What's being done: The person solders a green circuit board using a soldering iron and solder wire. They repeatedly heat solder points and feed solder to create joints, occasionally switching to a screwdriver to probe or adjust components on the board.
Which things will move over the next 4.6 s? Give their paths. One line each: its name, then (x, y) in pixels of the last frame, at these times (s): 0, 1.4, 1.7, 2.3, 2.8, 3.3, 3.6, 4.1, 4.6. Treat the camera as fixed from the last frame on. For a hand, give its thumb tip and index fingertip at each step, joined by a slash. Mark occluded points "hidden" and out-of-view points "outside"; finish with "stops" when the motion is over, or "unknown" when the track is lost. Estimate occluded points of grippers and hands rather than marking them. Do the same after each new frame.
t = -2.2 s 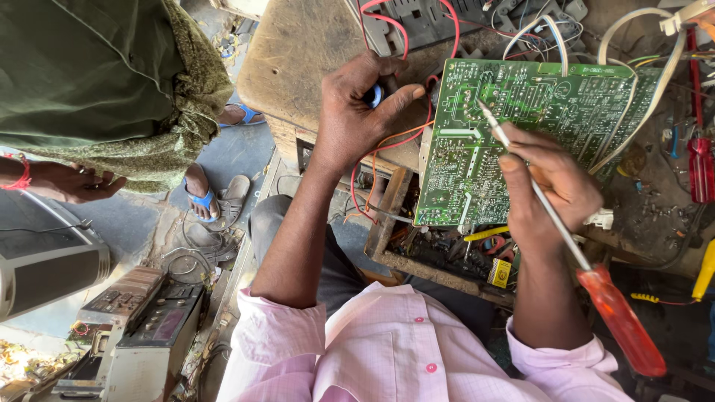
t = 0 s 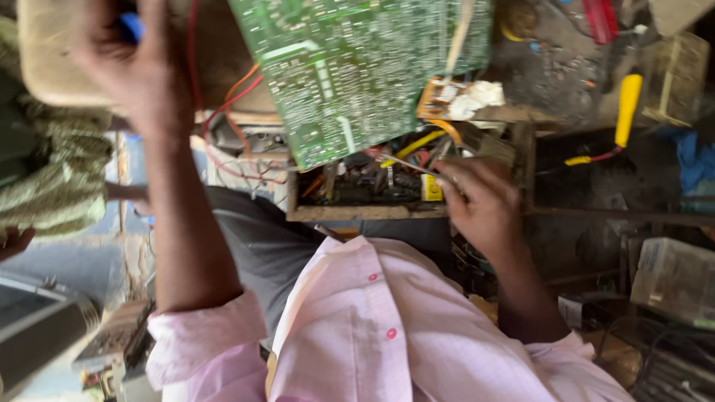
red-handled screwdriver: (402, 163) (383, 169) stops
yellow soldering iron: (631, 87) hidden (581, 107) (507, 91) (502, 100) (499, 102) (499, 102) (497, 103) (493, 107)
blue spool of solder wire: (130, 27) (177, 177) (196, 182) (276, 106) (292, 114) (299, 108) stops
left hand: outside (207, 158)/(193, 148) (222, 156)/(203, 146) (299, 70)/(277, 57) (314, 77)/(294, 62) stops

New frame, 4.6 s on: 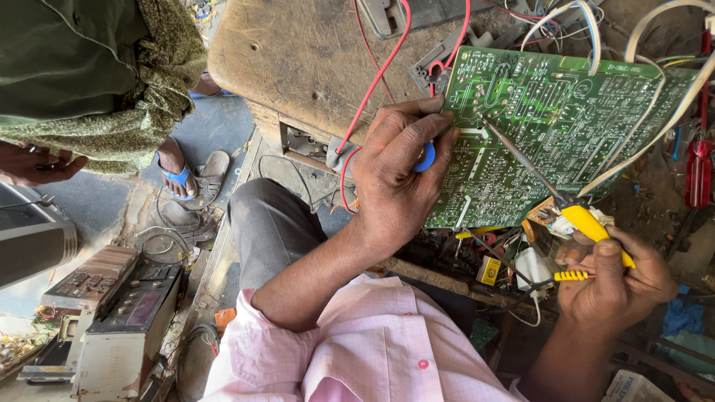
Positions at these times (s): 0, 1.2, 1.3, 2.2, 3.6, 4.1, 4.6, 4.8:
yellow soldering iron: (572, 212) (553, 214) (556, 212) (538, 226) (542, 217) (570, 195) stops
blue spool of solder wire: (423, 156) (425, 154) (425, 153) (425, 154) (427, 144) (431, 137) stops
left hand: (454, 133)/(449, 119) (454, 130)/(449, 115) (454, 130)/(449, 114) (453, 132)/(448, 114) (455, 125)/(451, 102) (454, 123)/(452, 98) stops
right hand: (602, 244)/(598, 243) (574, 243)/(582, 239) (575, 241)/(583, 236) (558, 259)/(570, 251) (560, 249)/(576, 239) (599, 224)/(612, 213) stops

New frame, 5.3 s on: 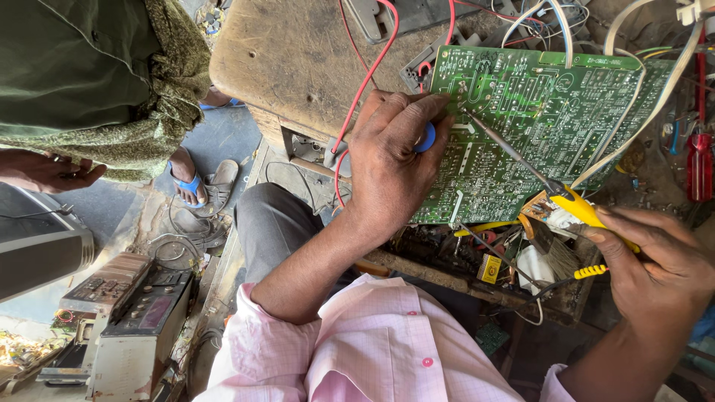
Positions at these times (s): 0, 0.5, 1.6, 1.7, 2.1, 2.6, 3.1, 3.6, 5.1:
yellow soldering iron: (563, 197) (560, 199) (549, 202) (550, 201) (551, 200) (551, 197) (566, 204) (551, 203) (550, 198)
blue spool of solder wire: (425, 137) (425, 138) (425, 139) (422, 138) (397, 137) (392, 133) (392, 133) (404, 134) (421, 134)
left hand: (451, 122)/(446, 97) (450, 121)/(445, 97) (449, 121)/(445, 100) (448, 122)/(443, 101) (433, 123)/(422, 102) (427, 119)/(418, 96) (429, 119)/(419, 96) (438, 120)/(429, 100) (449, 116)/(441, 97)
right hand: (592, 225)/(607, 213) (589, 227)/(603, 216) (573, 233)/(590, 222) (574, 232)/(591, 221) (577, 233)/(593, 221) (582, 229)/(598, 219) (586, 234)/(604, 225) (574, 233)/(590, 224) (572, 224)/(587, 209)

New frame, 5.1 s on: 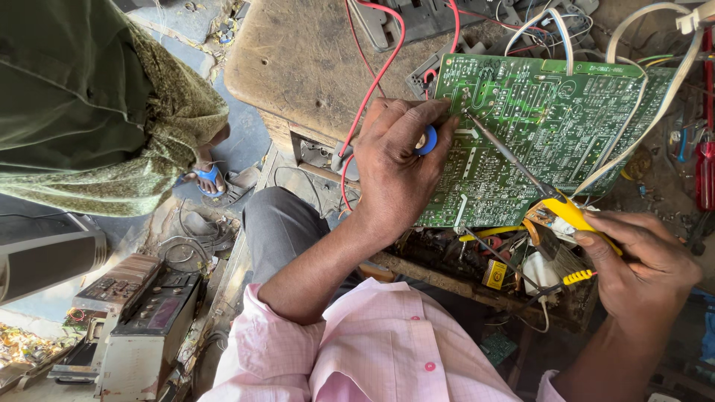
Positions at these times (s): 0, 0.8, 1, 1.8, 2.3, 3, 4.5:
blue spool of solder wire: (427, 140) (430, 141) (430, 141) (429, 143) (431, 142) (433, 144) (374, 127)
left hand: (455, 122)/(447, 103) (456, 121)/(450, 102) (457, 122)/(450, 103) (456, 123)/(450, 103) (455, 121)/(450, 103) (456, 124)/(451, 103) (409, 109)/(393, 82)

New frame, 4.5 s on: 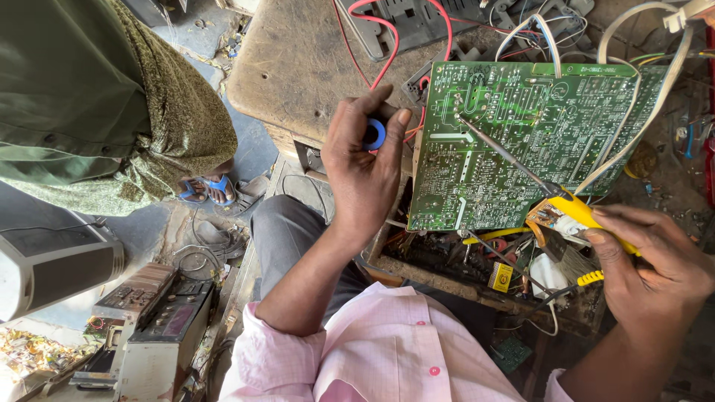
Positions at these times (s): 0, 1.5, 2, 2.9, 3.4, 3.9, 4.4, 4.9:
yellow soldering iron: (562, 201) (547, 213) (518, 231) (519, 231) (537, 223) (537, 219) stops
blue spool of solder wire: (374, 134) (406, 130) (413, 129) (419, 128) (423, 126) (423, 124) stops
left hand: (408, 116)/(391, 91) (431, 120)/(424, 88) (440, 122)/(440, 76) (444, 120)/(450, 77) (442, 118)/(456, 72) stops
right hand: (591, 225)/(602, 214) (575, 243)/(590, 231) (534, 264)/(548, 255) (532, 263)/(547, 254) (556, 251)/(572, 242) (558, 248)/(574, 241) (564, 244)/(579, 235) (564, 243)/(578, 234)

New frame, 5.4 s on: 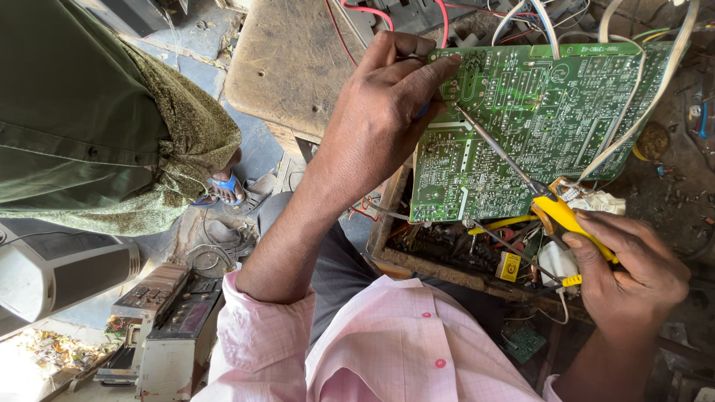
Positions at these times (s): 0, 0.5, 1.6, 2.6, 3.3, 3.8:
blue spool of solder wire: (422, 111) hidden (421, 108) (367, 57) (338, 50) (349, 51)
left hand: (437, 107)/(453, 52) (437, 106)/(453, 54) (436, 107)/(451, 57) (418, 55)/(404, 9) (377, 48)/(367, 13) (386, 55)/(379, 18)

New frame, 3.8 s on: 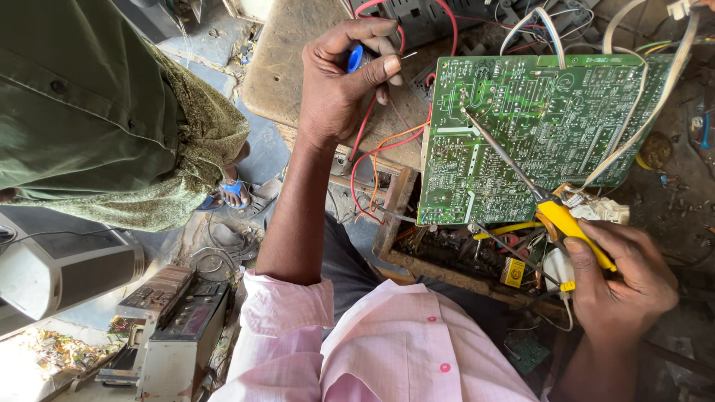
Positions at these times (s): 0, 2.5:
yellow soldering iron: (549, 208) outside
blue spool of solder wire: (360, 59) (329, 72)
left hand: (395, 64)/(389, 28) (347, 37)/(333, 55)
right hand: (573, 235)/(586, 226) (549, 284)/(535, 264)

